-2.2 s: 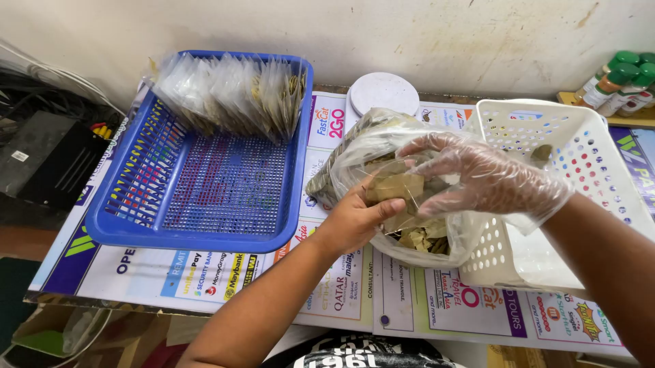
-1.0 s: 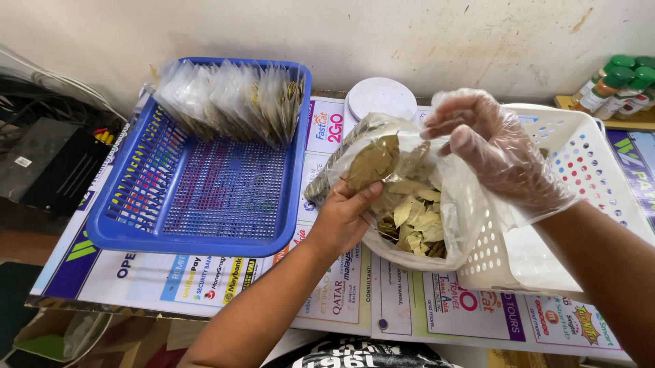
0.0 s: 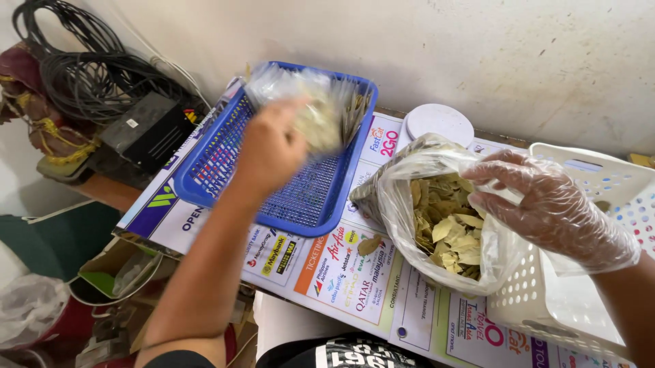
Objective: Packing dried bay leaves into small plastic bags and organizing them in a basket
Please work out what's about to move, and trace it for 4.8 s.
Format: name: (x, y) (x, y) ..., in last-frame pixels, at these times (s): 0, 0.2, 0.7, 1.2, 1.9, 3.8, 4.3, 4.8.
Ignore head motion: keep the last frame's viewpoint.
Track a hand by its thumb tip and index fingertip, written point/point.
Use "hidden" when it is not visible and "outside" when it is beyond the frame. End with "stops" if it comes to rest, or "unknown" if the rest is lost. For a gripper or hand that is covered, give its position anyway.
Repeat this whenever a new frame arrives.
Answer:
small clear plastic bag of bay leaves: (312, 118) (207, 56) (240, 71) (264, 82) (255, 76) hidden hidden hidden
left hand: (292, 131)/(312, 98) (204, 86)/(188, 35) (233, 86)/(241, 49) (265, 108)/(270, 69) (249, 100)/(248, 86) (286, 115)/(262, 53) (227, 228)/(173, 203) (266, 241)/(235, 207)
right hand: (475, 200)/(463, 176) (469, 204)/(461, 183) (468, 208)/(458, 185) (469, 210)/(457, 186) (465, 209)/(457, 194) outside unknown

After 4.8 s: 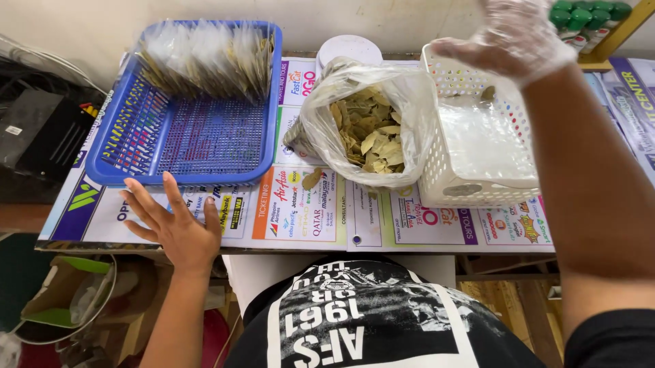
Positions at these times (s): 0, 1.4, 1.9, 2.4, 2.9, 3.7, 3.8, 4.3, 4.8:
small clear plastic bag: hidden (422, 31) (404, 65) (368, 94) (373, 103) (353, 91) (353, 91) (349, 86) (349, 86)
left hand: (211, 198)/(165, 172) (208, 204)/(166, 176) (247, 197)/(247, 168) (353, 113)/(354, 114) (360, 106)/(351, 114) (327, 82)/(327, 80) (329, 83)/(325, 83) (321, 72)/(322, 85) (330, 79)/(325, 77)
right hand: (451, 45)/outside (465, 9)/(470, 10) (419, 61)/(413, 22) (395, 87)/(386, 52) (379, 66)/(381, 67) (378, 63)/(380, 65) (375, 63)/(376, 69) (378, 57)/(372, 65) (377, 60)/(373, 61)

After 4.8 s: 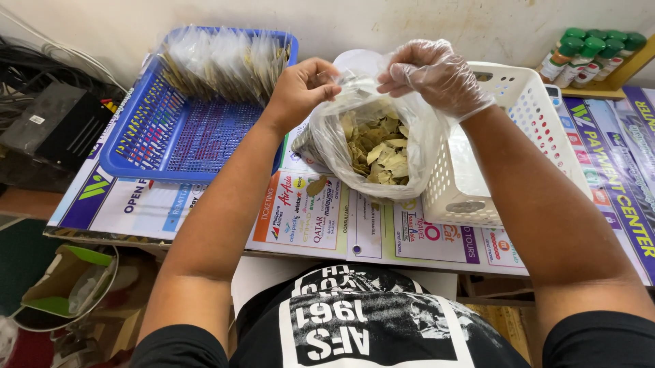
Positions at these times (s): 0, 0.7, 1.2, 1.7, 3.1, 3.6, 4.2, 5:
small clear plastic bag: (360, 94) (364, 99) (322, 74) (318, 76) (320, 80) (336, 114) (340, 119) (344, 116)
bunch of dried bay leaves: hidden hidden hidden hidden (389, 134) (380, 113) (396, 80) (350, 110)
left hand: (342, 87)/(337, 84) (367, 141)/(376, 63) (343, 109)/(316, 37) (336, 109)/(313, 43) (338, 112)/(313, 45) (345, 152)/(333, 81) (344, 158)/(336, 85) (342, 157)/(335, 84)
right hand: (389, 71)/(385, 71) (402, 80)/(365, 89) (398, 122)/(387, 128) (356, 159)/(367, 144) (386, 149)/(396, 131) (386, 117)/(383, 117) (409, 80)/(404, 76) (360, 118)/(366, 112)

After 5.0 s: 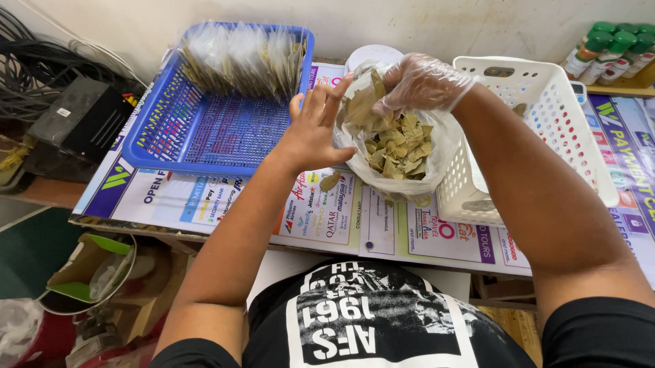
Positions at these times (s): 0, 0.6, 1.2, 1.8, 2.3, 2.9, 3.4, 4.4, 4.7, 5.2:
small clear plastic bag: (358, 110) (359, 120) (357, 117) (350, 112) (350, 113) (350, 114) (351, 113) (351, 110) (344, 88) (334, 96)
bunch of dried bay leaves: (364, 104) (356, 122) (353, 119) hidden hidden hidden hidden hidden hidden hidden
small bunch of dried bay leaves: hidden hidden hidden hidden hidden (405, 81) (404, 65) (356, 99) (355, 75) (352, 81)
left hand: (355, 152)/(350, 78) (353, 153)/(352, 81) (352, 151)/(350, 79) (354, 147)/(342, 71) (354, 146)/(340, 70) (353, 149)/(343, 73) (356, 146)/(337, 68) (356, 149)/(346, 72) (347, 117)/(286, 43) (304, 93)/(320, 89)
right hand: (374, 112)/(380, 107) (418, 108)/(402, 107) (403, 107)/(399, 110) (370, 102)/(369, 100) (402, 103)/(402, 110) (408, 71)/(413, 74) (415, 48)/(421, 49) (371, 97)/(369, 94) (373, 70)/(374, 72) (382, 92)/(380, 92)

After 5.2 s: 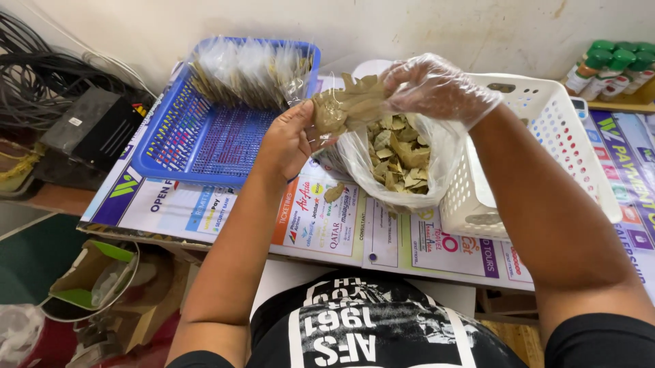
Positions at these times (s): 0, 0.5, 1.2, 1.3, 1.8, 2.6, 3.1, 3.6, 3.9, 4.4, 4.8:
small clear plastic bag: (341, 108) (338, 120) (338, 122) (336, 121) (337, 125) (336, 127) (331, 119) (324, 119) stops
small bunch of dried bay leaves: (358, 94) (350, 92) (357, 96) (363, 94) (348, 105) hidden hidden hidden hidden hidden hidden
left hand: (312, 105)/(327, 101) (326, 119)/(335, 111) (323, 121)/(333, 111) (322, 121)/(332, 111) (329, 123)/(337, 122) (326, 115)/(333, 122) (319, 119)/(332, 115) (322, 118)/(322, 111) (324, 121)/(324, 111) (324, 120)/(324, 109) (320, 125)/(323, 111)
right hand: (388, 104)/(385, 105) (371, 97)/(372, 93) (370, 104)/(362, 98) (375, 105)/(369, 98) (367, 106)/(367, 104) (352, 120)/(341, 111) (356, 103)/(358, 103) (359, 118)/(357, 113) (375, 94)/(366, 91) (363, 99)/(357, 100) (357, 108)/(354, 113)

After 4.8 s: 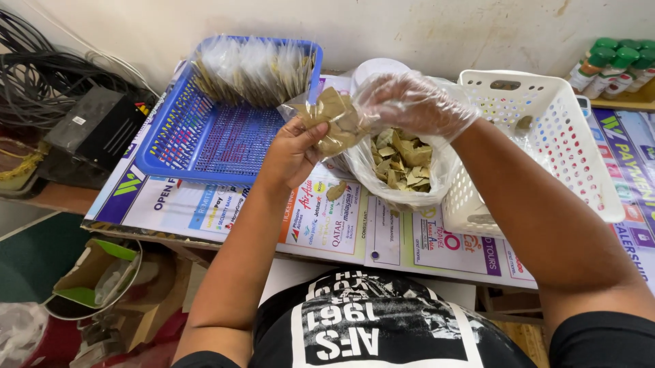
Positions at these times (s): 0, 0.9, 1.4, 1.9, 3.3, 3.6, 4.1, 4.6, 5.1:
small clear plastic bag: (330, 121) (336, 127) (185, 64) (163, 62) (207, 62) (206, 66) (209, 64) hidden hidden
left hand: (326, 129)/(329, 115) (313, 126)/(326, 108) (165, 75)/(168, 69) (147, 78)/(148, 71) (201, 80)/(195, 71) (209, 94)/(210, 102) (204, 70)/(186, 63) (370, 130)/(368, 108) (369, 162)/(368, 142)
right hand: (364, 113)/(361, 117) (377, 94)/(372, 67) (381, 93)/(377, 72) (382, 102)/(373, 82) (378, 118)/(373, 104) (378, 119)/(372, 106) (417, 77)/(412, 64) (488, 157)/(484, 153) (504, 142)/(495, 144)

